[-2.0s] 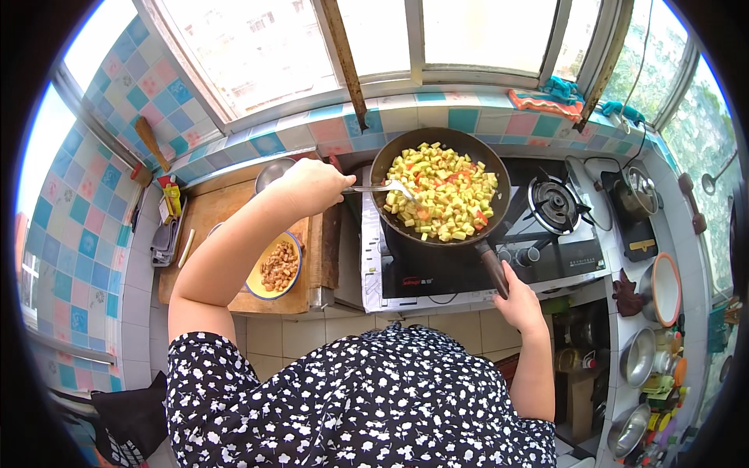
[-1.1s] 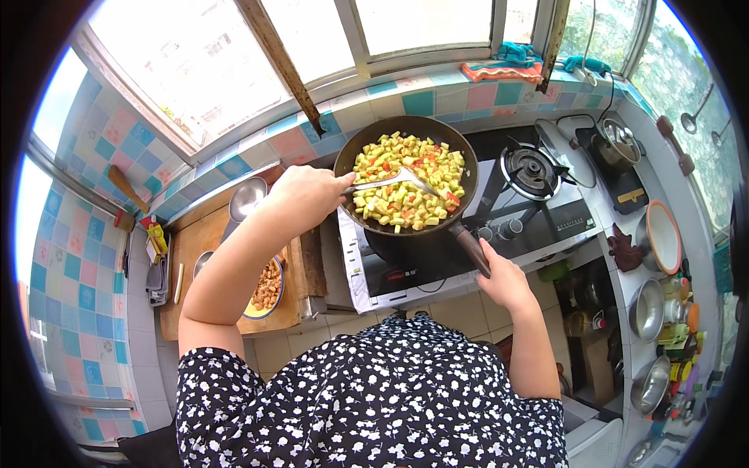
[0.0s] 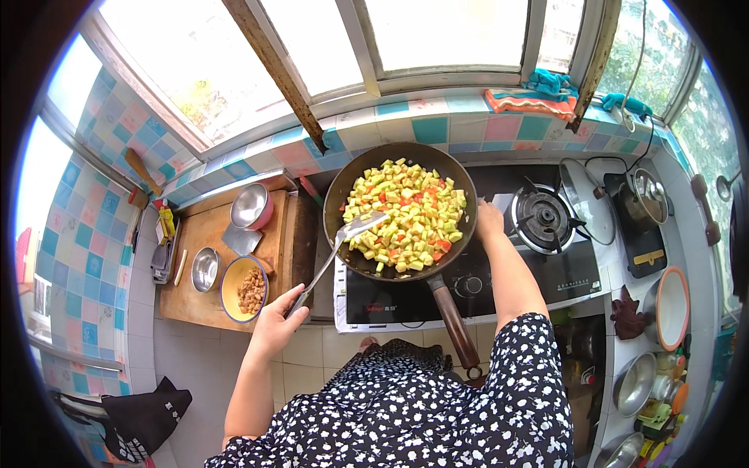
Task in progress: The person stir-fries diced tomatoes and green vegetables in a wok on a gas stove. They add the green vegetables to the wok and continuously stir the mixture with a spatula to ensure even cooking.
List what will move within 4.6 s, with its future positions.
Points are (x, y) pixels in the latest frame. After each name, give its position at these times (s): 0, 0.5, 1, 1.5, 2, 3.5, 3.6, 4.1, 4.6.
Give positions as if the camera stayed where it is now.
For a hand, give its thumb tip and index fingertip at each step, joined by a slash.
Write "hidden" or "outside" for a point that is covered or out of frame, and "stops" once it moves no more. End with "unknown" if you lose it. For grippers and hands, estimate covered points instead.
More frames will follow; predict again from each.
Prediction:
metal spatula: (337, 245) (363, 231) (379, 231) (385, 279) (350, 353) (369, 238) (371, 232) (333, 263) (341, 224)
small green vegetable cube: hidden (517, 262) (473, 454) outside hidden hidden hidden hidden hidden
left hand: (306, 311)/(301, 286) (333, 275)/(329, 241) (349, 258)/(354, 224) (374, 259)/(370, 270) (366, 355)/(363, 362) (337, 290)/(332, 266) (330, 278)/(337, 257) (287, 287)/(296, 263) (304, 247)/(307, 229)
right hand: (476, 217)/(474, 210) (513, 264)/(515, 257) (471, 458)/(478, 453) outside outside (453, 329)/(477, 307) (452, 328)/(470, 300) (460, 328)/(471, 286) (471, 327)/(480, 286)

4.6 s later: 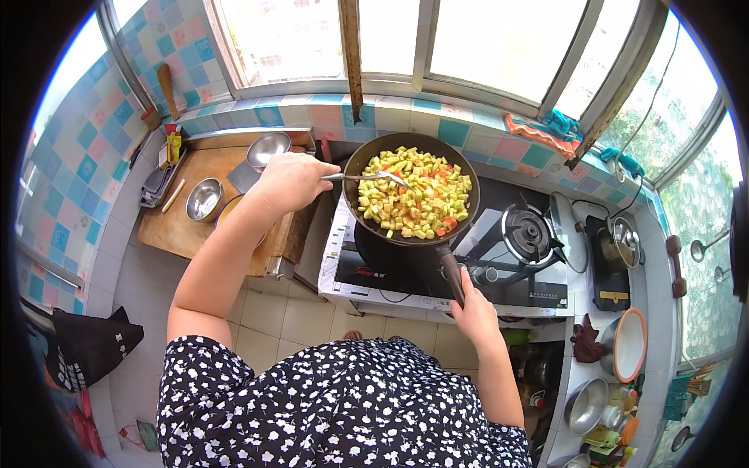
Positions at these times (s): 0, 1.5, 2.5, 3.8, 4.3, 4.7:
metal spatula: (366, 177) (389, 178) (365, 160) (415, 157) (351, 169) (369, 190)
left hand: (328, 187)/(332, 173) (347, 167)/(367, 162) (341, 154)/(348, 151) (385, 153)/(389, 142) (298, 159)/(312, 148) (326, 186)/(339, 175)

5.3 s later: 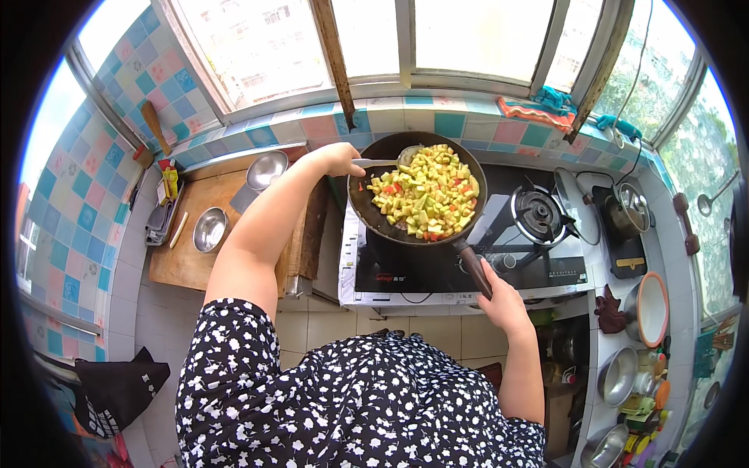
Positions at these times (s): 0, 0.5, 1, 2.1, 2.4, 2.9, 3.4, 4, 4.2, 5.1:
metal spatula: (384, 163) (398, 136) (419, 175) (400, 215) (448, 208) (382, 191) (377, 203) (421, 174) (396, 189) (377, 182)
left hand: (360, 174)/(354, 167) (367, 139)/(367, 128) (371, 166)/(388, 159) (358, 188)/(392, 190) (419, 195)/(428, 189) (344, 194)/(353, 182) (346, 210)/(348, 200) (395, 181)/(391, 173) (368, 195)/(370, 182) (360, 195)/(360, 189)

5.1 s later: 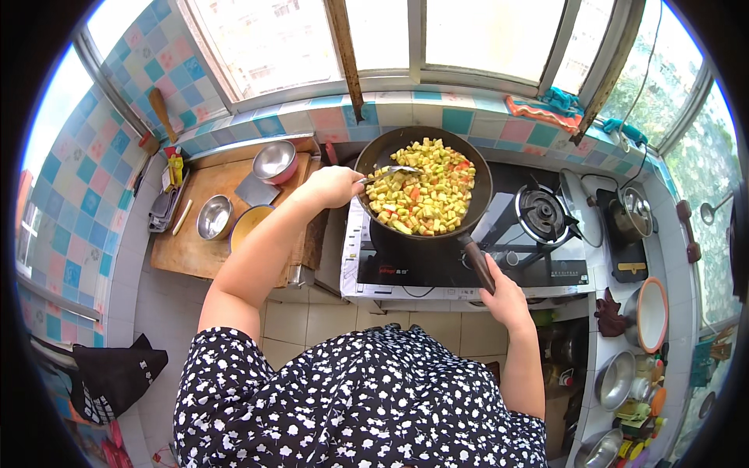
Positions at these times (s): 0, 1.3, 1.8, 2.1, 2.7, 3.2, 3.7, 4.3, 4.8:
metal spatula: (382, 173) (397, 165) (356, 176) (368, 196) (396, 198) (405, 206) (415, 191) (422, 173) (423, 167)
left hand: (364, 186)/(364, 180) (361, 175)/(366, 160) (329, 182)/(328, 172) (338, 197)/(336, 191) (350, 205)/(366, 190) (380, 212)/(371, 206) (387, 185)/(382, 184) (380, 184)/(394, 169) (387, 178)/(395, 164)

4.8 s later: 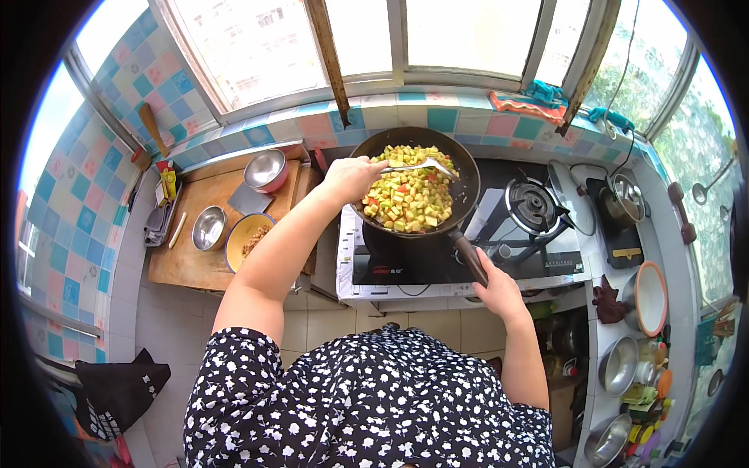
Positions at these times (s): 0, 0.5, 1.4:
metal spatula: (412, 167) (401, 155) (372, 184)
left hand: (378, 179)/(385, 165) (372, 173)/(380, 157) (349, 208)/(352, 189)

